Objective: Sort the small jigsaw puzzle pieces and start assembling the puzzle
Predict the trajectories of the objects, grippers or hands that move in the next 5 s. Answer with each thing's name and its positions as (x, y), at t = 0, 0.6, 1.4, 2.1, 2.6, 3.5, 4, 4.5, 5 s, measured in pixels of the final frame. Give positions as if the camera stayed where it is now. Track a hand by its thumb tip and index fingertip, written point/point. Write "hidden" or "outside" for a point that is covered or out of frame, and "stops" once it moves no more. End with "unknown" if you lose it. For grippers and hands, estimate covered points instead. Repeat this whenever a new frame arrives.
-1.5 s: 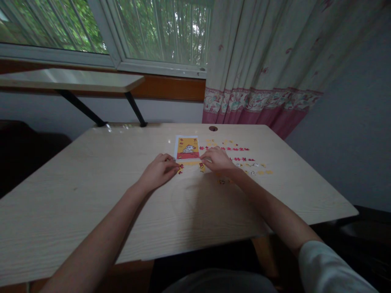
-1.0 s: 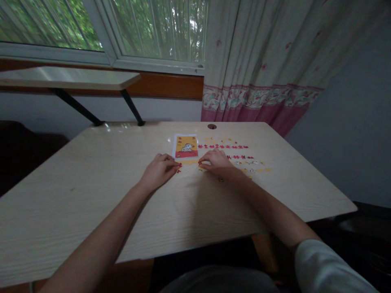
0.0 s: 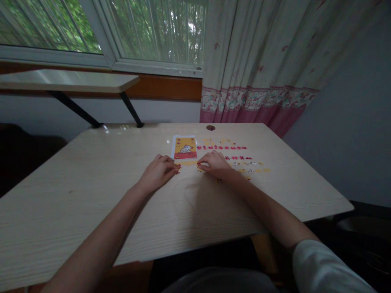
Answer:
yellow puzzle piece: (221, 143) (221, 143) (221, 143) (221, 143) (221, 143) (221, 142) (220, 143) (184, 164) (181, 165)
right hand: (199, 167)/(198, 164) (199, 166)/(198, 164) (199, 166)/(198, 164) (200, 166)/(199, 163) (201, 165)/(199, 163) (221, 142)/(221, 142) (221, 142)/(218, 140) (184, 163)/(187, 161) (187, 164)/(186, 162)

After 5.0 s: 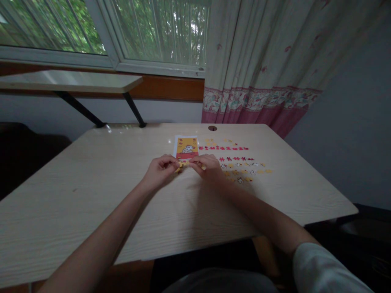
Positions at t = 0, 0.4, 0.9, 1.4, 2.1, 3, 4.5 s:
yellow puzzle piece: (184, 164) (182, 165) (180, 172) stops
left hand: (180, 164)/(179, 166) (178, 164)/(179, 166) (175, 169)/(177, 166) (177, 173)/(178, 167) stops
right hand: (190, 164)/(189, 162) (188, 165)/(187, 165) (182, 174)/(184, 174) (183, 174)/(184, 174) (183, 176)/(183, 176) (202, 168)/(200, 163) (202, 168)/(200, 164)

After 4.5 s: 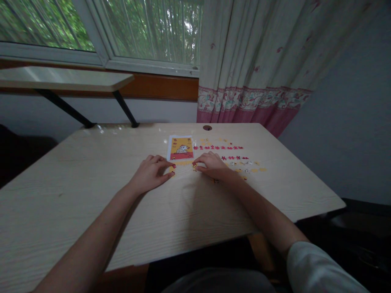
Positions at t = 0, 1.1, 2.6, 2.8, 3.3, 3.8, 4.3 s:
yellow puzzle piece: (208, 140) (207, 140) (191, 167) (196, 166) (197, 171) stops
left hand: (173, 174)/(174, 166) (171, 169)/(173, 165) (187, 169)/(186, 171) (184, 165)/(184, 167) (185, 174)/(189, 172) (184, 179)/(193, 174) (186, 179)/(194, 174)
right hand: (196, 168)/(194, 164) (208, 140)/(207, 139) (195, 171)/(194, 166) (199, 167)/(198, 162) (200, 173)/(200, 170) (200, 174)/(199, 172) (200, 173)/(200, 174)

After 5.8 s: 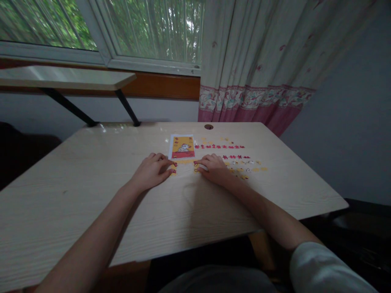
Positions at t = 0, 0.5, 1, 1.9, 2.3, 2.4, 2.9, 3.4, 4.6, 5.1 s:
right hand: (199, 168)/(196, 163) (198, 168)/(196, 163) (198, 168)/(197, 163) (198, 169)/(196, 168) (198, 168)/(196, 169) (198, 167)/(197, 169) (203, 164)/(201, 164) (234, 140)/(231, 140) (231, 143)/(232, 143) (232, 143)/(233, 145)

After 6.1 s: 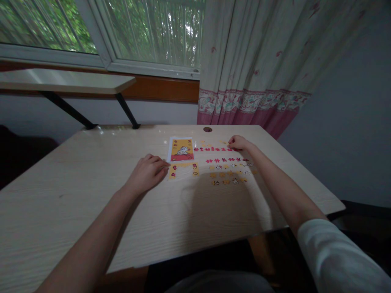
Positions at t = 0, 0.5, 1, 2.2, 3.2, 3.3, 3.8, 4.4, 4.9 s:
yellow puzzle piece with red mark: (229, 145) (211, 150) (195, 175) (194, 172) (195, 182) stops
left hand: (167, 169)/(169, 167) (176, 171)/(180, 170) (193, 179)/(194, 180) (188, 170)/(189, 171) (166, 167)/(167, 167) stops
right hand: (229, 147)/(229, 146) (213, 155)/(210, 149) (197, 182)/(193, 172) (198, 176)/(198, 173) (201, 184)/(200, 181) stops

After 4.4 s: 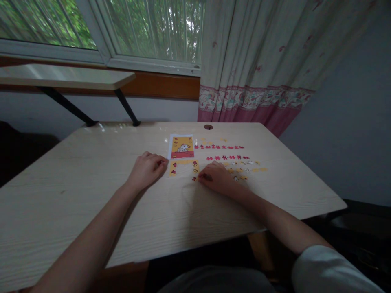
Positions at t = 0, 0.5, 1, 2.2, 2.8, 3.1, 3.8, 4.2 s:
yellow puzzle piece: (203, 141) (203, 141) (203, 141) (203, 141) (203, 141) (203, 141) (203, 142) (196, 164)
left hand: (166, 163)/(166, 164) (167, 163)/(166, 164) (166, 163)/(167, 164) (188, 184)/(193, 184) (188, 183)/(194, 182) (188, 183)/(193, 182) (187, 183)/(193, 182) (186, 186)/(195, 183)
right hand: (201, 179)/(200, 179) (201, 179)/(200, 178) (205, 173)/(203, 173) (215, 142)/(214, 142) (212, 140)/(211, 140) (208, 139)/(208, 139) (205, 143)/(204, 142) (200, 165)/(197, 165)

